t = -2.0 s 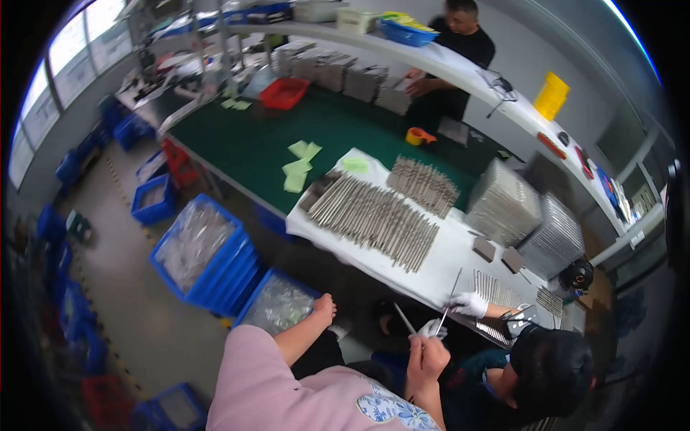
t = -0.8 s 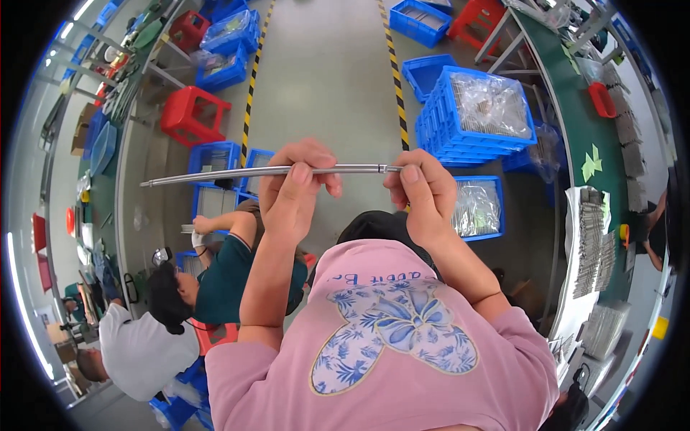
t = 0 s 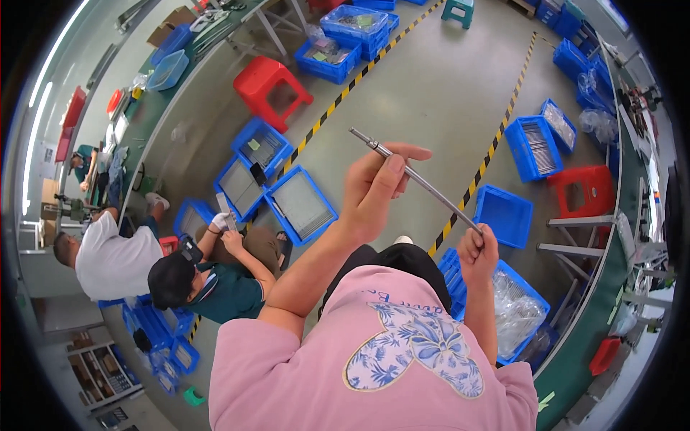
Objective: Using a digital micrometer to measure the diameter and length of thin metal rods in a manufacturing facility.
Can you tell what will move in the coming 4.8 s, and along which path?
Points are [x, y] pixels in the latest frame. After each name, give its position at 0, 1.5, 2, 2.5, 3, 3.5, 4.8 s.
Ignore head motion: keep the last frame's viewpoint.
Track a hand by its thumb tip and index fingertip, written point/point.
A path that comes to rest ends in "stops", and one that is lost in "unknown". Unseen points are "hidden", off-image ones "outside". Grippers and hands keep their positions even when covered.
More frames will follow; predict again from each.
thin metal rod: [418, 179] [254, 46] [209, 42] [196, 44] [192, 30] [205, 1] [210, 1]
digital micrometer: hidden [239, 6] [239, 6] [243, 15] [245, 18] outside outside
left hand: [396, 157]/[421, 155] [278, 32]/[287, 34] [218, 37]/[224, 37] [202, 43]/[207, 44] [196, 29]/[200, 30] outside outside
right hand: [485, 225]/[479, 243] [303, 25]/[309, 34] [269, 23]/[277, 20] [253, 24]/[256, 18] [245, 25]/[256, 26] outside outside

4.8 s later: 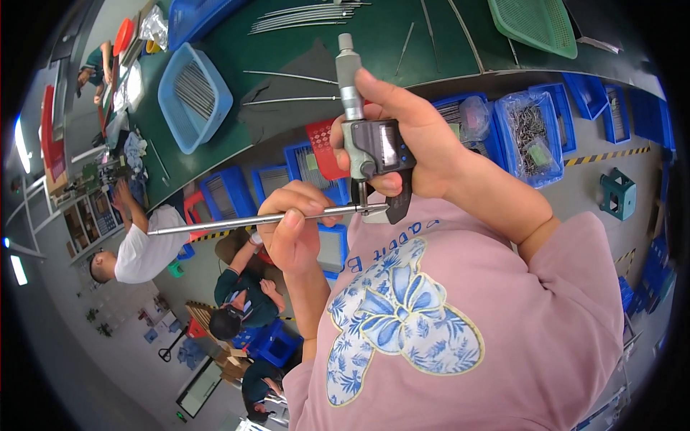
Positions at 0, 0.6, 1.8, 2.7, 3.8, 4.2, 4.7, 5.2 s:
thin metal rod: [267, 219] [268, 223] [272, 221] [291, 219] [336, 311] [336, 321] [299, 289] [290, 259]
digital micrometer: [369, 140] [377, 152] [387, 147] [390, 65] [388, 27] [387, 13] stops
left hand: [294, 216]/[316, 207] [293, 221]/[314, 212] [300, 220]/[320, 211] [308, 207]/[320, 201] [346, 311]/[355, 310] [343, 348]/[359, 346] [296, 296]/[303, 274] [275, 266]/[288, 246]
right hand: [370, 72]/[342, 141] [369, 85]/[342, 148] [383, 80]/[351, 145] [389, 30]/[384, 39] [331, 58]/[331, 51] [304, 256]/[316, 263] [351, 229]/[353, 243] [354, 195]/[371, 216]

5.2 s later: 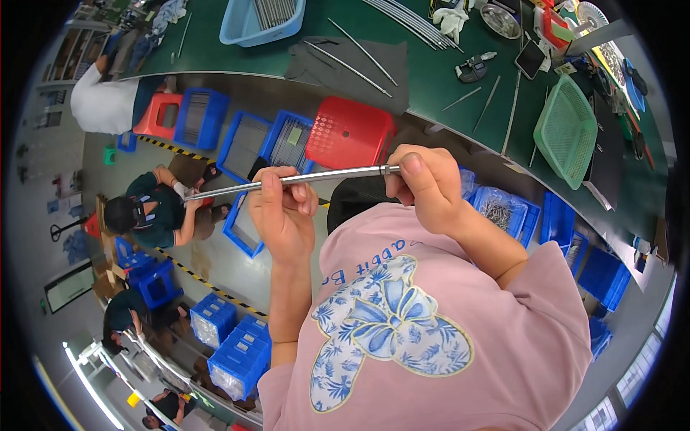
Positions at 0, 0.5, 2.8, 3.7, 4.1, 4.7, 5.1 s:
thin metal rod: [291, 180] [293, 162] hidden [306, 149] [301, 155] [304, 150] [304, 143]
digital micrometer: [473, 68] [471, 69] [416, 130] [415, 125] [408, 125] stops
left hand: [262, 180]/[288, 170] [269, 166]/[291, 162] unknown
right hand: [410, 156]/[395, 187] [464, 73]/[480, 78] [429, 84]/[393, 114] [432, 75]/[391, 112] [423, 77]/[380, 118] stops

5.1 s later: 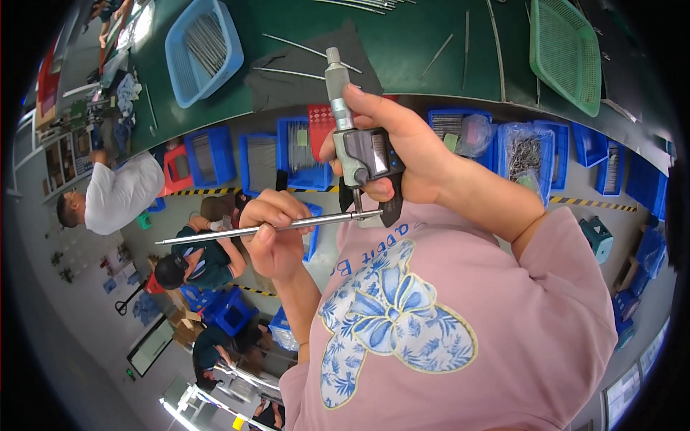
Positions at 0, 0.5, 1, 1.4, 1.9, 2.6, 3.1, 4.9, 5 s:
thin metal rod: [270, 226] [315, 141] [319, 58] [312, 57] [302, 53] stops
digital micrometer: [362, 149] [431, 36] [438, 18] [435, 10] [435, 10] [435, 10] [435, 21] [377, 18] [378, 20]
thin metal rod: hidden hidden hidden hidden [339, 18] [273, 155] [241, 112] [248, 96] [249, 97]
left hand: [264, 230]/[282, 220] [327, 139]/[340, 145] [335, 59]/[341, 68] [331, 49]/[332, 60] [318, 149]/[323, 149] [294, 148]/[310, 149] [253, 103]/[275, 98] [290, 89]/[320, 90] [290, 90]/[320, 90]
right hand: [355, 88]/[335, 155] [429, 14]/[429, 26] [429, 26]/[450, 13] [407, 20]/[416, 11] [381, 37]/[390, 36] [355, 145]/[369, 156] [430, 28]/[453, 16] outside/[342, 15] outside/[343, 15]

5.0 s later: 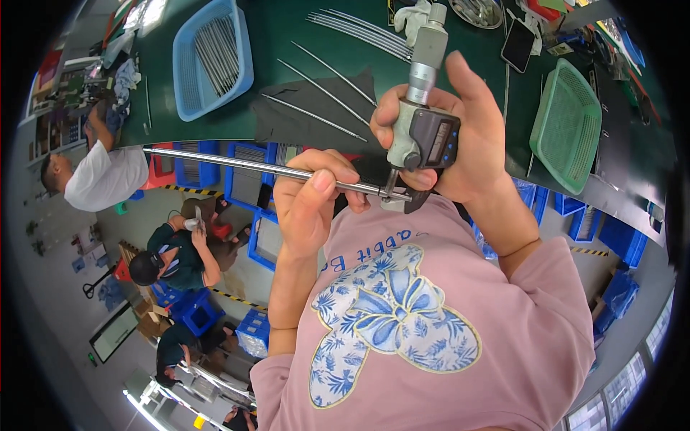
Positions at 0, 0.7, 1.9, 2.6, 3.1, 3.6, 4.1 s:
digital micrometer: [424, 129] [407, 133] [412, 138] [396, 135] [358, 72] [358, 83] [370, 141]
thin metal rod: [277, 170] [277, 174] [279, 182] [266, 186] [296, 206] [294, 191] [253, 194]
left hand: [321, 175]/[348, 177] [304, 177]/[327, 178] [305, 186]/[329, 187] [286, 192]/[311, 192] [282, 286]/[286, 303] [268, 272]/[296, 289] [276, 173]/[281, 145]
right hand: [456, 56]/[390, 109] [437, 62]/[364, 127] [439, 67]/[373, 120] [422, 67]/[356, 121] [343, 67]/[335, 60] [343, 79]/[340, 71] [352, 135]/[351, 112]

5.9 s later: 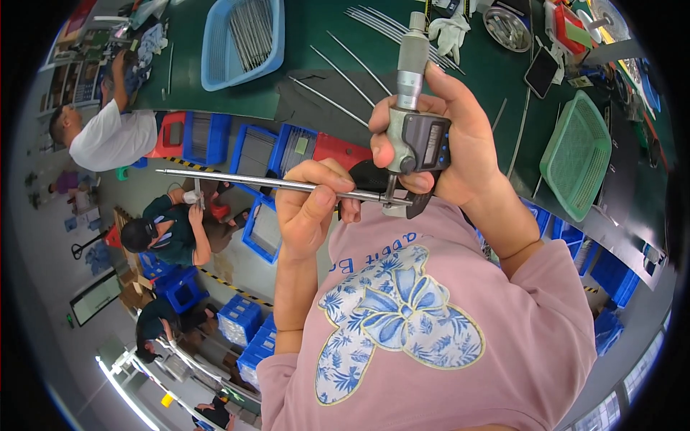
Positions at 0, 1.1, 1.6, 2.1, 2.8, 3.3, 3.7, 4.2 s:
digital micrometer: [415, 135] [399, 137] [405, 139] [412, 130] [484, 133] [461, 191] [448, 180] [457, 136]
thin metal rod: [285, 184] [292, 181] [298, 185] [310, 166] outside outside stops
left hand: [321, 191]/[342, 185] [305, 195]/[326, 187] [309, 197]/[329, 190] [314, 186]/[333, 180] outside outside outside outside
right hand: [436, 63]/[374, 122] [420, 66]/[361, 127] [423, 76]/[369, 123] [430, 66]/[375, 121] [509, 119]/[478, 111] [491, 183]/[474, 167] [479, 171]/[465, 157] [461, 125]/[456, 127]

